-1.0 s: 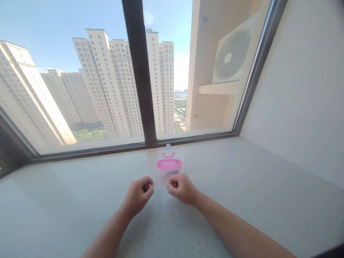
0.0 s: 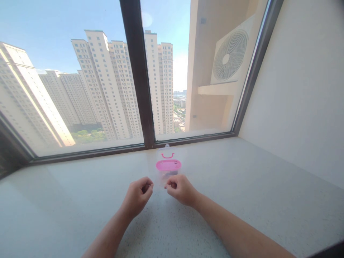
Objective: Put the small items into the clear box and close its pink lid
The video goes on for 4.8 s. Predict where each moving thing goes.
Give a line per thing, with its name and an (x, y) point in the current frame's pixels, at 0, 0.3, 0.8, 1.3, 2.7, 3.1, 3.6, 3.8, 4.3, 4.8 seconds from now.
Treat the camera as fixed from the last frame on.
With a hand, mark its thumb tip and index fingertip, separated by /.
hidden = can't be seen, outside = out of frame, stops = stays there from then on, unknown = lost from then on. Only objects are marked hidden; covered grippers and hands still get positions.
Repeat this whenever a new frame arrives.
left hand: (153, 186)/(152, 192) (154, 186)/(153, 192) (155, 186)/(153, 192) (155, 187)/(154, 192) (156, 186)/(155, 191) (155, 186)/(156, 191) (155, 186)/(156, 191) (155, 186)/(156, 191) (158, 188)/(159, 194) (160, 194)/(159, 202)
right hand: (168, 188)/(171, 193) (167, 189)/(170, 195) (166, 191)/(167, 196) (166, 191)/(166, 196) (167, 185)/(164, 191) (167, 184)/(165, 190) (168, 185)/(166, 191) (168, 184)/(166, 191) (167, 187)/(164, 193) (164, 195)/(161, 201)

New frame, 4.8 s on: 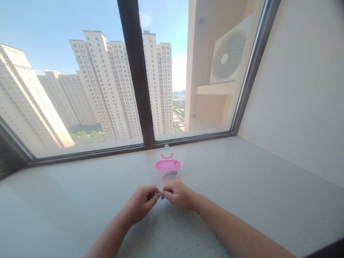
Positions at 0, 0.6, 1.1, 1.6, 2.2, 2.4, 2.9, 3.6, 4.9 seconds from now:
tiny metal item: (161, 193) (160, 194) (160, 195) (160, 193) (159, 192) (159, 191) (159, 189) (161, 188) (173, 166)
left hand: (160, 194)/(159, 202) (159, 194)/(158, 203) (159, 196)/(159, 203) (158, 194)/(160, 199) (159, 192)/(161, 195) (158, 191)/(161, 193) (157, 190)/(162, 190) stops
right hand: (164, 195)/(161, 201) (164, 197)/(161, 203) (164, 200)/(162, 207) (162, 197)/(162, 197) (161, 196)/(162, 196) (161, 195)/(162, 196) (159, 192)/(162, 194) (162, 191)/(162, 191) (175, 166)/(173, 167)

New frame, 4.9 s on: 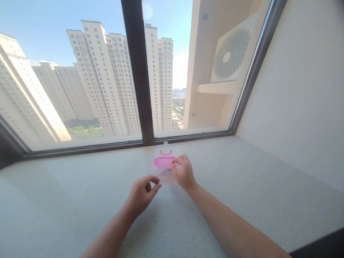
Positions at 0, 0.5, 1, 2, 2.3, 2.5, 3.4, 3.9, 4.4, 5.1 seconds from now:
clear plastic box with pink lid and handle: (167, 166) (167, 166) (167, 166) (167, 167) (161, 173) (157, 181) stops
left hand: (160, 185)/(159, 184) (163, 187)/(162, 187) (164, 188)/(163, 187) (155, 178)/(153, 172) (150, 170)/(146, 165) (137, 163)/(146, 162) (155, 175)/(154, 167) (154, 175)/(156, 169) (154, 176)/(155, 176) (155, 177)/(156, 173)
right hand: (173, 163)/(171, 164) (173, 164)/(172, 164) (172, 165)/(171, 165) (170, 172)/(179, 151) (166, 182)/(176, 152) (165, 191)/(171, 154) (166, 175)/(160, 165) (164, 176)/(158, 166) (162, 182)/(155, 173) (160, 196)/(157, 166)

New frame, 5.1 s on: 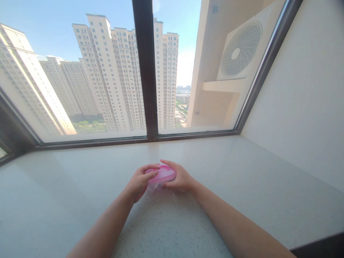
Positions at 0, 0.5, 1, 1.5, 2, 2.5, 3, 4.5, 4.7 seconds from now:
clear plastic box with pink lid and handle: (161, 178) (161, 178) (164, 179) (165, 183) (166, 184) (166, 183) (167, 182) (163, 175) (163, 175)
left hand: (159, 172)/(160, 168) (159, 171)/(161, 166) (162, 173)/(168, 170) (167, 175)/(173, 174) (167, 177)/(173, 174) (166, 175)/(172, 174) (164, 175)/(170, 171) (160, 174)/(161, 162) (160, 174)/(161, 162)
right hand: (163, 190)/(160, 162) (162, 190)/(160, 163) (167, 169)/(161, 161) (161, 198)/(156, 166) (166, 197)/(156, 168) (165, 194)/(155, 168) (162, 193)/(157, 167) (164, 187)/(159, 167) (163, 187)/(159, 167)

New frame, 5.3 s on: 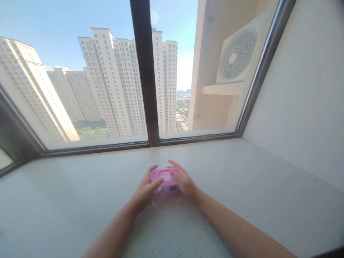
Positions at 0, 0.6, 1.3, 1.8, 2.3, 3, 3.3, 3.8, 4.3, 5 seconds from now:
clear plastic box with pink lid and handle: (165, 180) (166, 182) (165, 181) (165, 181) (165, 180) (165, 180) (165, 181) (166, 180) (166, 180) (199, 155)
left hand: (163, 177)/(159, 166) (165, 179)/(166, 171) (169, 188)/(168, 170) (169, 188)/(167, 169) (168, 187)/(167, 169) (169, 187)/(167, 169) (164, 185)/(166, 168) (162, 179)/(166, 168) (163, 179)/(167, 168) (149, 170)/(147, 170)
right hand: (170, 174)/(168, 162) (169, 174)/(163, 174) (168, 174)/(163, 174) (169, 173)/(163, 174) (167, 193)/(163, 174) (167, 190)/(163, 174) (169, 191)/(163, 173) (165, 193)/(164, 172) (167, 191)/(164, 172) (195, 159)/(204, 147)

